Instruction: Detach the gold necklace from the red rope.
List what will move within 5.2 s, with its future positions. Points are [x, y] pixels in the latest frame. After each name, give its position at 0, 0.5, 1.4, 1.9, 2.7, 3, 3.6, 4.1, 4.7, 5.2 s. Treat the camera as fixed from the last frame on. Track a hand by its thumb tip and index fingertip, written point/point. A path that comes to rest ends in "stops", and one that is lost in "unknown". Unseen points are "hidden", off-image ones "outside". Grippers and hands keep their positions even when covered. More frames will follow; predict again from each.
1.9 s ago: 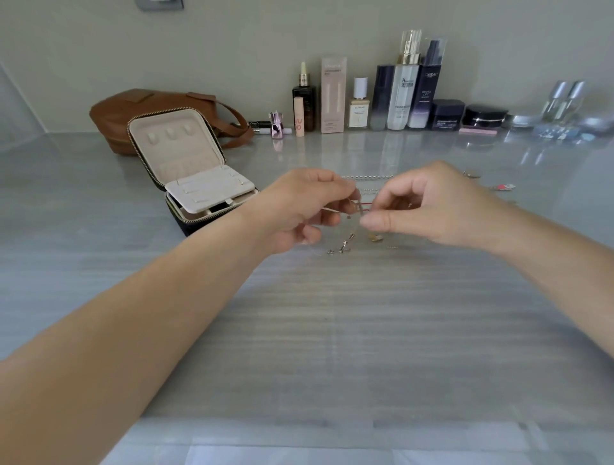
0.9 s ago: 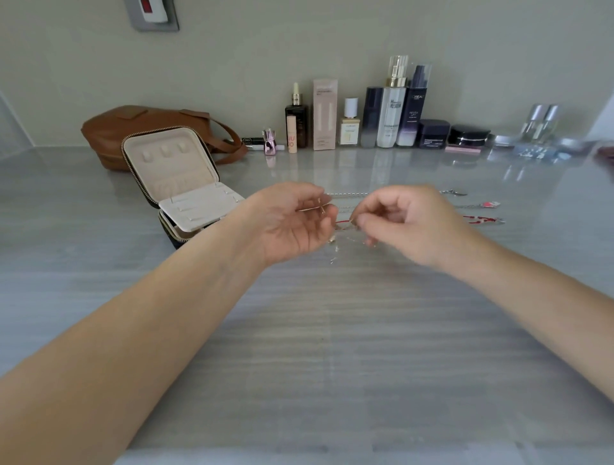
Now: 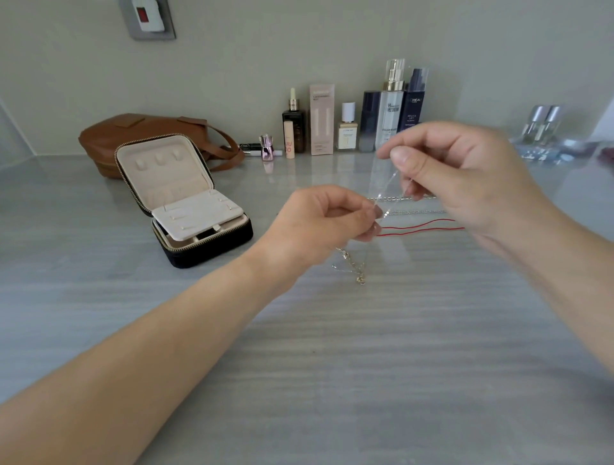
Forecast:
tangled gold and silver necklace chains: [369, 228] [368, 193] [383, 158] [386, 168] [353, 195] [364, 192] [380, 237] [374, 238] [383, 223] [373, 239]
left hand: [375, 212]/[382, 215] [359, 200]/[358, 202] [320, 165]/[328, 196] [354, 209]/[359, 217] [375, 224]/[377, 231] [365, 209]/[376, 214] [377, 231]/[386, 241] [371, 233]/[378, 247] [377, 225]/[392, 241] [346, 220]/[355, 231]
right hand: [389, 152]/[376, 151] [413, 130]/[402, 132] [424, 92]/[406, 101] outside outside outside [437, 260]/[444, 272] [369, 249]/[374, 241] [397, 216]/[398, 224] [389, 211]/[385, 223]

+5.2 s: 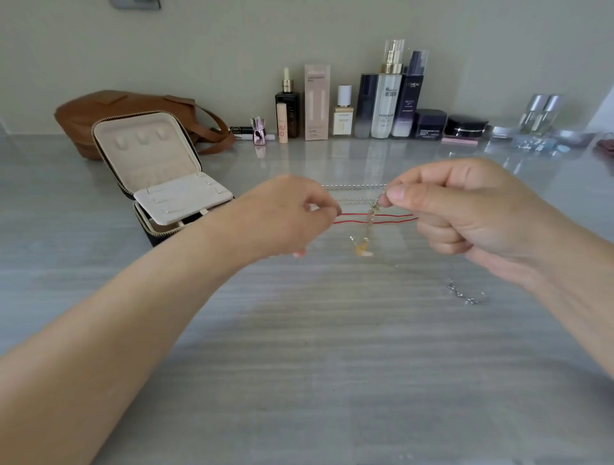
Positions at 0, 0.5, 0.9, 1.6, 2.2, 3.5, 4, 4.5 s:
tangled gold and silver necklace chains: [369, 225] [359, 229] [356, 219] [361, 217] [355, 218] [340, 220] [350, 232] [343, 241]
left hand: [341, 206]/[351, 217] [372, 222]/[385, 223] [368, 201]/[362, 208] [360, 173]/[356, 204] [363, 183]/[360, 205] [333, 198]/[338, 215] [364, 214]/[359, 214] [347, 215]/[345, 225]
right hand: [388, 195]/[384, 208] [397, 182]/[389, 206] [386, 193]/[384, 206] [364, 203]/[369, 217] [358, 202]/[363, 211] [357, 213]/[356, 221] [362, 204]/[363, 216] [341, 221]/[345, 227]

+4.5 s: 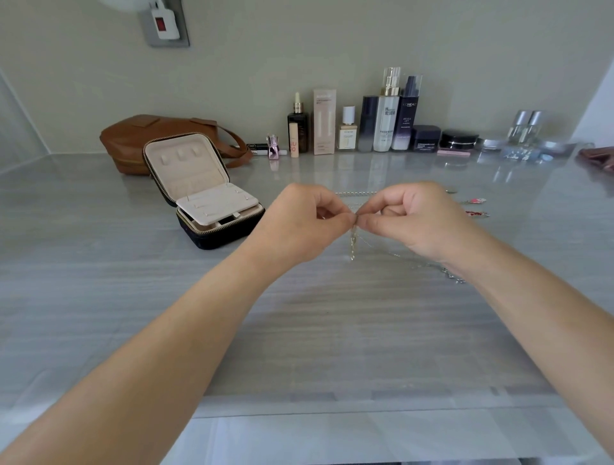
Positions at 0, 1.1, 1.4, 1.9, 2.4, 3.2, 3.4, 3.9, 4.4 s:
tangled gold and silver necklace chains: [354, 233] [333, 235] [333, 234] [337, 238] [335, 235] [338, 234] [337, 236] stops
left hand: [357, 213]/[356, 220] [323, 215]/[324, 221] [332, 208]/[338, 215] [352, 229]/[356, 231] [348, 233]/[346, 226] [335, 241]/[345, 230] [347, 230]/[344, 230] [345, 225]/[337, 227] [345, 214]/[340, 229]
right hand: [352, 218]/[356, 222] [355, 225]/[356, 232] [358, 216]/[354, 227] [365, 201]/[361, 212] [345, 221]/[352, 227] [346, 221]/[347, 229] [348, 218]/[345, 229] [343, 238]/[341, 235] [342, 226]/[342, 226]

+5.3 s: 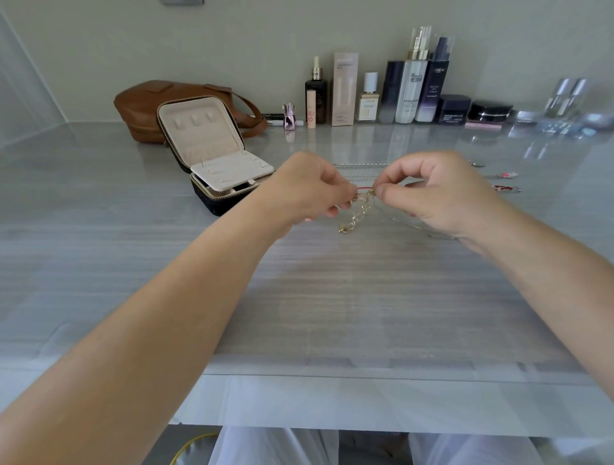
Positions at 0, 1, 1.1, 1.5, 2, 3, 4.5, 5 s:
tangled gold and silver necklace chains: [362, 206] [366, 210] [367, 208] [365, 203] [352, 198] [346, 195] [361, 196] [366, 194]
left hand: [358, 188]/[356, 200] [388, 209]/[368, 200] [379, 203]/[368, 201] [366, 182]/[364, 188] [346, 170]/[348, 179] [338, 172]/[326, 171] [363, 189]/[365, 195] [364, 183]/[364, 182]
right hand: [370, 189]/[371, 193] [371, 183]/[370, 187] [370, 183]/[371, 187] [370, 187]/[373, 192] [373, 196]/[375, 200] [365, 194]/[369, 199] [376, 180]/[377, 183] [386, 190]/[393, 187]

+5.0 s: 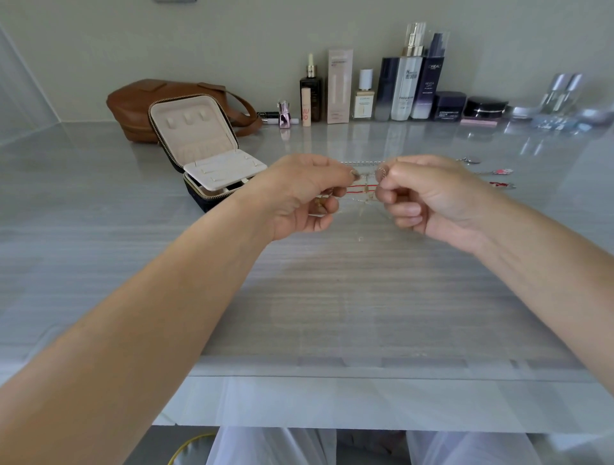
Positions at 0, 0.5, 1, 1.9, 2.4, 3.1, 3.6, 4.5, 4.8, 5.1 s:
tangled gold and silver necklace chains: [359, 192] [362, 194] [357, 199] [359, 197] [358, 190] [365, 202] [363, 201] [361, 196] [361, 200] [365, 204]
left hand: [357, 181]/[358, 181] [364, 189]/[364, 186] [361, 190]/[361, 188] [355, 182]/[357, 185] [355, 183]/[358, 188] [376, 182]/[367, 187] [368, 183]/[363, 189] [361, 178]/[362, 180] stops
right hand: [379, 188]/[386, 184] [373, 183]/[378, 180] [364, 192]/[367, 193] [372, 176]/[374, 182] [377, 168]/[377, 174] [365, 166]/[369, 189] [362, 178]/[367, 185] [369, 168]/[363, 165] [364, 185]/[362, 184] [370, 178]/[363, 180]

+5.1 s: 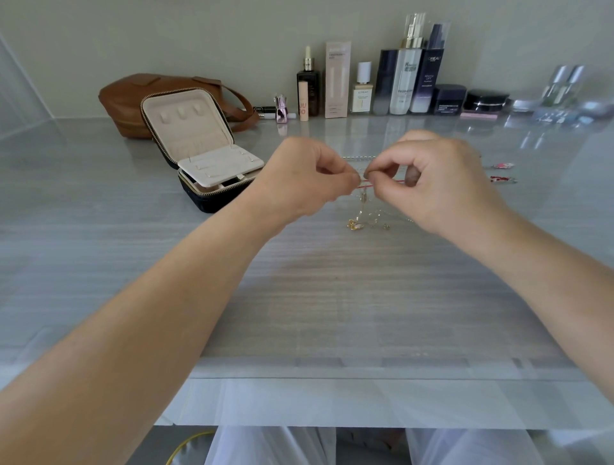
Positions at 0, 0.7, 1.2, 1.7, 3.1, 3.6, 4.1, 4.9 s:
tangled gold and silver necklace chains: [364, 199] [362, 209] [351, 197] [343, 194] [349, 185] [350, 182] [360, 189] [356, 188]
left hand: [360, 176]/[360, 182] [354, 181]/[359, 180] [358, 167]/[364, 174] [354, 157]/[367, 168] [355, 180]/[358, 164] [353, 182]/[352, 164] [360, 188]/[360, 171] [368, 174]/[362, 166]
right hand: [368, 173]/[361, 175] [366, 172]/[367, 176] [371, 154]/[372, 161] [386, 153]/[367, 161] [370, 158]/[371, 163] [368, 165]/[370, 175] [376, 173]/[370, 192] [369, 154]/[364, 181]

